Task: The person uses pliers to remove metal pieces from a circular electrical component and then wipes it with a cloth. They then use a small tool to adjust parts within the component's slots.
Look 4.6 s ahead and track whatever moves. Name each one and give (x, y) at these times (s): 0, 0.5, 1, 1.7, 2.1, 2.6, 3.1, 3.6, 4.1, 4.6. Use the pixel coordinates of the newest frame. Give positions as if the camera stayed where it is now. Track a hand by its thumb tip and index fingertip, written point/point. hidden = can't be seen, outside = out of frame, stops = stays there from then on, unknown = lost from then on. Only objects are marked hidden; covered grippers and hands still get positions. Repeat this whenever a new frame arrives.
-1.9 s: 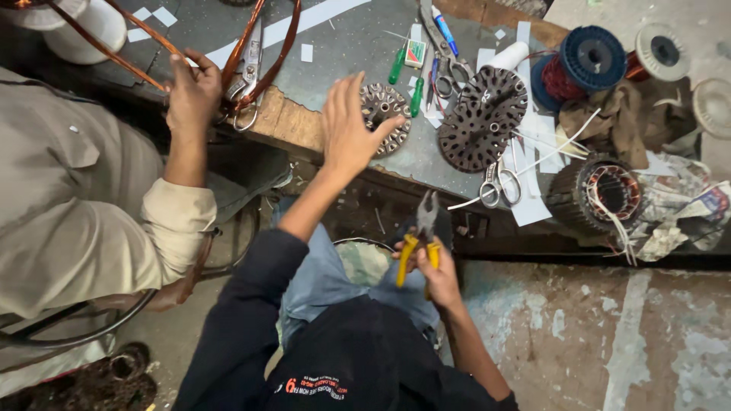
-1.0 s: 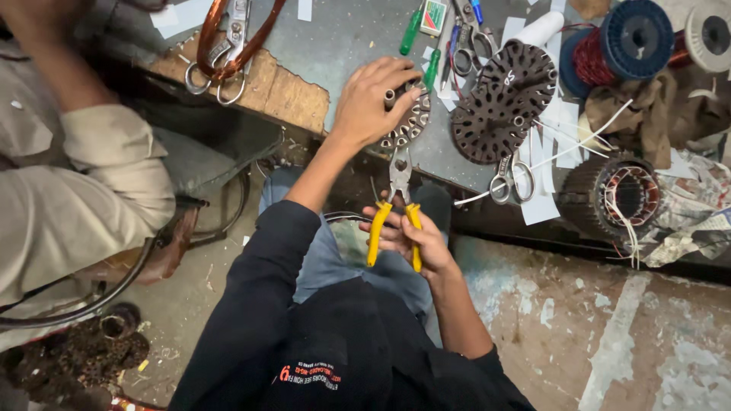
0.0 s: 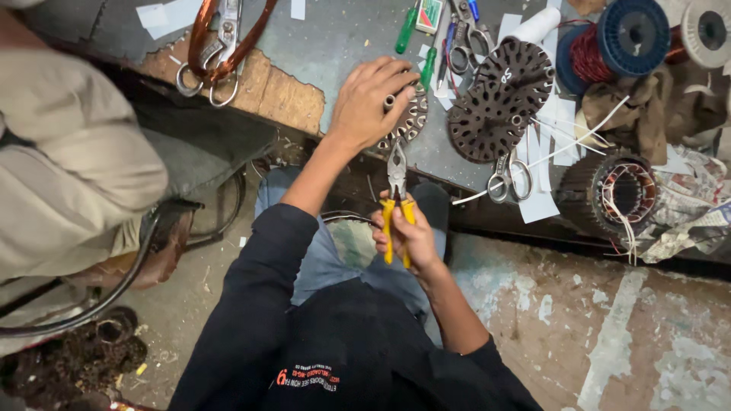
yellow-handled pliers: (397, 199) (392, 203) (380, 233) (382, 198) (380, 200) (376, 195) (381, 192) (383, 229) (399, 218) (393, 191)
left hand: (411, 90)/(414, 73) (410, 90)/(414, 76) (410, 91)/(412, 76) (412, 95)/(414, 79) (411, 94)/(413, 78) (405, 93)/(407, 78) (407, 87)/(412, 73) (410, 88)/(415, 74) (418, 91)/(418, 57) (410, 86)/(419, 62)
right hand: (397, 209)/(386, 194) (383, 229)/(380, 205) (381, 244)/(376, 227) (390, 214)/(368, 191) (386, 213)/(365, 195) (372, 208)/(364, 190) (372, 207)/(369, 189) (374, 250)/(370, 229) (405, 237)/(391, 214) (403, 208)/(379, 181)

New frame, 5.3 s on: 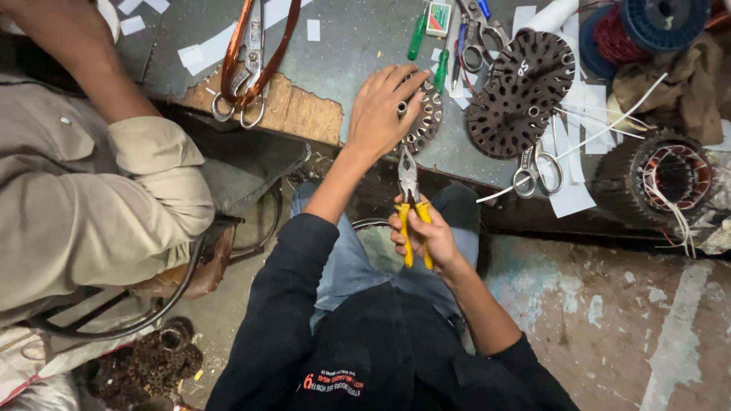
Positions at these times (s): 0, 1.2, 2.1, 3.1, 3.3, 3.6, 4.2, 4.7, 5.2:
yellow-handled pliers: (410, 201) (410, 199) (412, 198) (411, 214) (411, 220) (422, 227) (412, 194) (415, 195) (407, 198)
right hand: (412, 213)/(400, 199) (418, 217)/(397, 192) (407, 212)/(402, 198) (406, 234)/(400, 217) (410, 228)/(403, 218) (424, 241)/(414, 224) (424, 209)/(398, 189) (419, 207)/(403, 195) (402, 222)/(400, 202)

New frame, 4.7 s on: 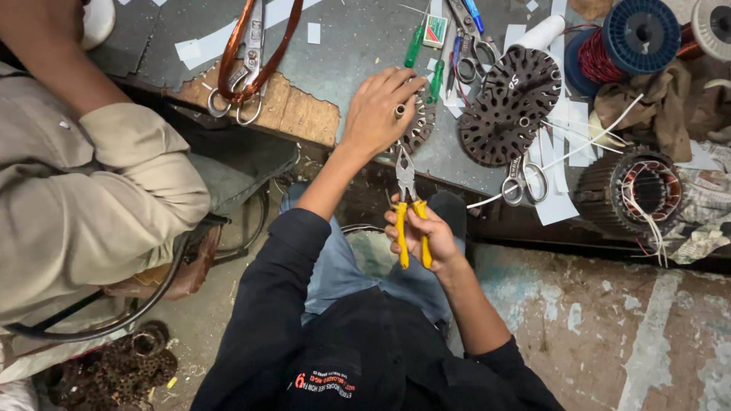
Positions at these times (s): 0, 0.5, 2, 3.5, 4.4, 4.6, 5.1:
yellow-handled pliers: (408, 200) (400, 203) (403, 198) (404, 198) (403, 206) (406, 211) (417, 226)
right hand: (412, 211)/(396, 199) (394, 226)/(393, 207) (411, 213)/(390, 190) (412, 210)/(390, 186) (401, 218)/(390, 201) (407, 226)/(394, 203) (418, 242)/(407, 217)

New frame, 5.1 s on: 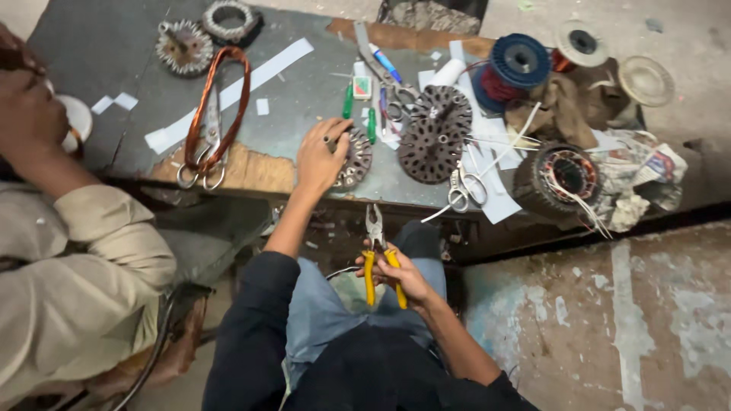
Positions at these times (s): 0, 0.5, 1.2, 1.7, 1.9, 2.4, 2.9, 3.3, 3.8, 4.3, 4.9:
yellow-handled pliers: (377, 248) (390, 258) (394, 262) (397, 262) (396, 261) (398, 260) (366, 235) (355, 209) (362, 205) (356, 231) (367, 237)
left hand: (346, 136)/(349, 123) (352, 142)/(331, 115) (361, 188)/(354, 164) (356, 188)/(352, 168) (354, 184)/(351, 166) (339, 161)/(337, 146) (318, 129)/(320, 126) (323, 139)/(332, 138) (332, 149)/(339, 146) (328, 138)/(334, 134) (323, 135)/(334, 135)
right hand: (380, 261)/(367, 242) (391, 273)/(381, 253) (394, 277)/(384, 259) (397, 275)/(386, 257) (397, 275)/(386, 257) (399, 273)/(388, 256) (374, 250)/(354, 229) (365, 221)/(340, 204) (372, 214)/(348, 205) (358, 249)/(347, 236) (375, 252)/(360, 235)

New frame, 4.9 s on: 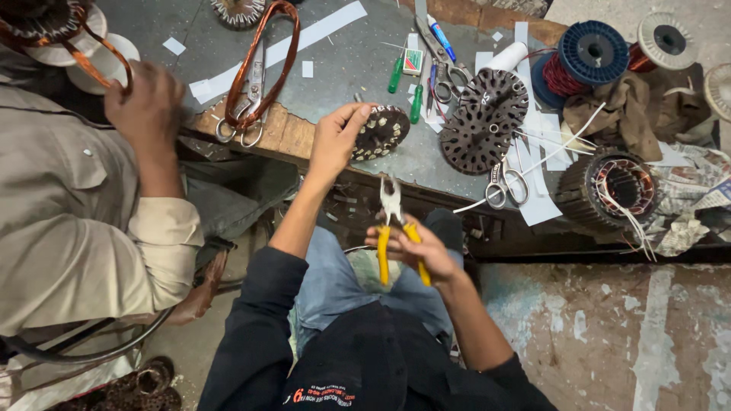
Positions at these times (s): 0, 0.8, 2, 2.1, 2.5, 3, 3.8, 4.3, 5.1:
yellow-handled pliers: (394, 223) (413, 247) (392, 225) (391, 224) (393, 223) (393, 224) (377, 244) (389, 232) (395, 223)
round slotted stator with shaft: (377, 132) (376, 133) (381, 149) stops
left hand: (366, 110)/(377, 111) (374, 134)/(371, 114) (395, 142)/(398, 117) (394, 142)/(399, 119) (392, 142)/(398, 121) (391, 143)/(397, 121) (395, 139)/(400, 117) (387, 139)/(400, 118) (387, 139)/(399, 117)
right hand: (400, 240)/(386, 219) (416, 259)/(405, 238) (404, 238)/(382, 218) (402, 236)/(380, 217) (404, 234)/(380, 220) (401, 234)/(380, 224) (378, 263)/(374, 249) (400, 246)/(384, 228) (398, 232)/(384, 226)

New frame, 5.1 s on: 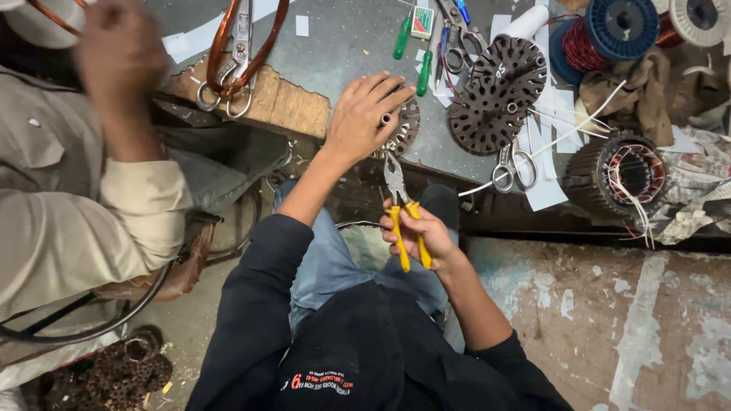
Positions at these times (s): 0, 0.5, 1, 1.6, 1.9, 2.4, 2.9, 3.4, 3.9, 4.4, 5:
yellow-handled pliers: (400, 202) (395, 199) (399, 197) (389, 224) (397, 224) (395, 207) (397, 205) (396, 209) (392, 207) (389, 209) (391, 224)
left hand: (396, 112)/(410, 87) (394, 111)/(406, 87) (395, 110)/(407, 85) (396, 106)/(402, 78) (395, 110)/(403, 75) (390, 123)/(393, 56) (289, 84)/(354, 36) (381, 135)/(382, 61) (392, 146)/(386, 67) (402, 127)/(385, 72) (395, 115)/(376, 69)
right hand: (403, 212)/(388, 204) (387, 215)/(388, 202) (392, 212)/(397, 194) (388, 239)/(385, 224) (401, 239)/(392, 220) (408, 218)/(384, 201) (411, 221)/(385, 202) (410, 224)/(384, 205) (408, 217)/(380, 205) (379, 216)/(384, 197) (393, 239)/(384, 221)

